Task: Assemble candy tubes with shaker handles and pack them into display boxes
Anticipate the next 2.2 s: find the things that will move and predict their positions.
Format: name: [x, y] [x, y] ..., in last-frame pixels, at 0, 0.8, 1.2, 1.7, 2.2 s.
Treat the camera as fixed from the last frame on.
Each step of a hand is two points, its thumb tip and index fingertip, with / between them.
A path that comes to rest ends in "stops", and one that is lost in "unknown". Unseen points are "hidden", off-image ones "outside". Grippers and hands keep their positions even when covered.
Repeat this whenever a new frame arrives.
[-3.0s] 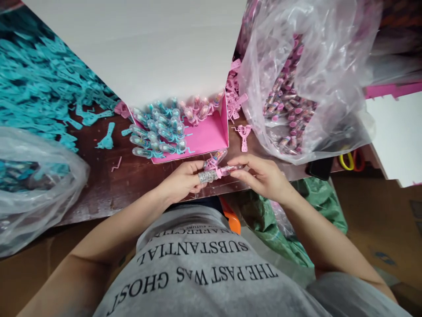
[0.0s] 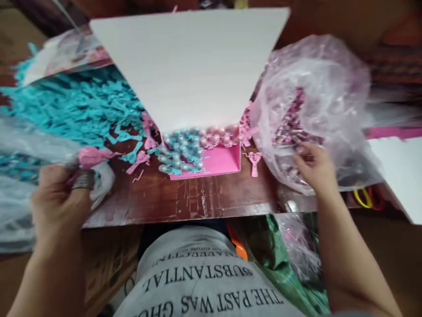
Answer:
pink shaker handle: [92, 157] [215, 199] [216, 197] [213, 194] [211, 193]
clear candy tube with pink cap: hidden [227, 196] [227, 197] [223, 185] [214, 180]
left hand: [89, 174]/[94, 163] [208, 204]/[217, 205] [211, 197]/[220, 198] [217, 199]/[218, 194] [218, 197]/[214, 196]
right hand: [289, 151]/[290, 144] [227, 203]/[221, 195] [227, 203]/[222, 195] [281, 132]/[281, 135] [257, 173]/[253, 166]

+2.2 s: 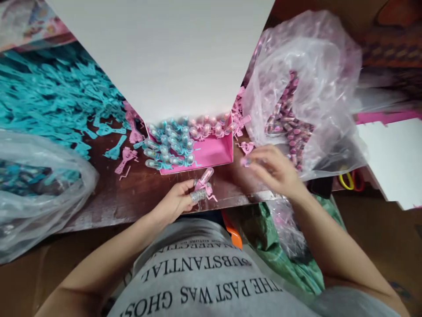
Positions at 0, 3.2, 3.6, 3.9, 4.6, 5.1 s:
pink shaker handle: [126, 158] [155, 189] [197, 199] [204, 194] [215, 187] [209, 185]
clear candy tube with pink cap: hidden hidden [231, 185] [215, 191] [228, 186] [218, 175]
left hand: [212, 192]/[208, 191] [150, 195]/[155, 188] [197, 198]/[199, 201] [203, 196]/[207, 202] [212, 190]/[215, 189] [218, 193]/[215, 190]
right hand: [251, 166]/[246, 159] [265, 122]/[269, 125] [235, 184]/[239, 174] [210, 197]/[208, 191] [250, 160]/[245, 171] [247, 179]/[246, 172]

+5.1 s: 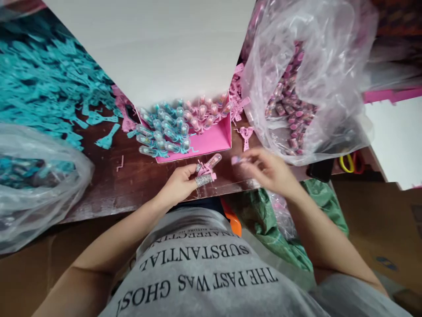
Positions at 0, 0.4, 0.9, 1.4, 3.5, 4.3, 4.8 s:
clear candy tube with pink cap: [214, 160] [215, 161] [226, 165] hidden hidden hidden hidden
clear candy tube with pink cap: [241, 160] [221, 177] [226, 173] hidden hidden hidden hidden
pink shaker handle: hidden hidden hidden hidden [176, 181] [201, 176] [197, 174]
left hand: [215, 178]/[211, 176] [210, 178]/[209, 177] [205, 173]/[204, 174] [198, 134]/[193, 138] [171, 187]/[180, 183] [190, 177]/[201, 173] [192, 179]/[198, 178]
right hand: [245, 164]/[243, 156] [222, 179]/[218, 177] [226, 166]/[226, 172] unknown

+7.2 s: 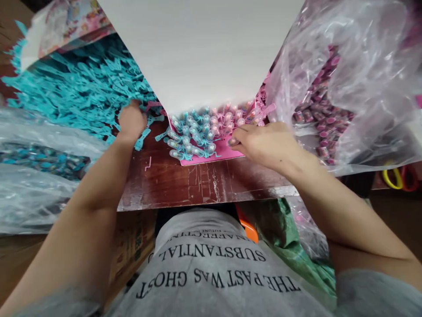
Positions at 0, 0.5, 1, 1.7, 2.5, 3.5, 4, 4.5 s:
pink shaker handle: [151, 105] [151, 130] [151, 154] [226, 186] [229, 185] [228, 178] [235, 178] [246, 179]
clear candy tube with pink cap: hidden hidden hidden [237, 182] [239, 187] [237, 171] [246, 172] [265, 177]
clear candy tube with pink cap: hidden hidden hidden hidden hidden [326, 144] [249, 188] hidden
right hand: [233, 142]/[237, 140] [228, 137]/[224, 141] [304, 106]/[311, 110] [235, 190]/[229, 183] [238, 191]/[235, 184] [316, 150]/[319, 145] [248, 193]/[244, 185] [259, 186]/[254, 171]

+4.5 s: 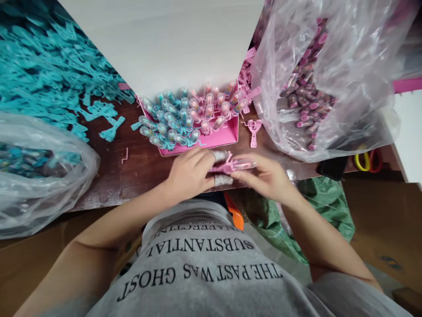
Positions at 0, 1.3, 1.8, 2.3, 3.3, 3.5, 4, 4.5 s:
pink shaker handle: hidden hidden hidden [165, 155] [220, 173] [210, 167] [212, 167] [219, 172]
clear candy tube with pink cap: hidden hidden hidden hidden [229, 173] [220, 162] [220, 156] [233, 167]
clear candy tube with pink cap: hidden hidden hidden hidden hidden hidden [243, 165] [232, 176]
right hand: [236, 174]/[233, 158] [233, 121]/[239, 123] [266, 106]/[270, 85] [303, 117]/[305, 113] [233, 161]/[229, 174] [289, 127]/[289, 119] [251, 166]/[243, 154] [235, 168]/[233, 183]

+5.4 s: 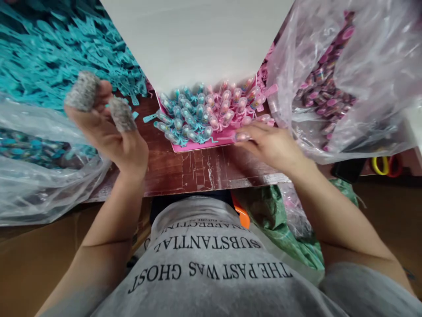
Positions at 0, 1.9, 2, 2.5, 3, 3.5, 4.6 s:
pink shaker handle: hidden [134, 126] [134, 126] [137, 119] [140, 151] [220, 174] [230, 167]
clear candy tube with pink cap: hidden hidden hidden hidden [255, 169] [230, 174] [236, 155]
left hand: [121, 112]/[99, 88] [125, 135]/[134, 135] [119, 137]/[129, 134] [137, 128]/[126, 113] [158, 166]/[167, 149] [210, 177]/[219, 180] [236, 175]/[232, 169]
right hand: [240, 141]/[238, 137] [310, 131]/[313, 126] [307, 134]/[310, 130] unknown

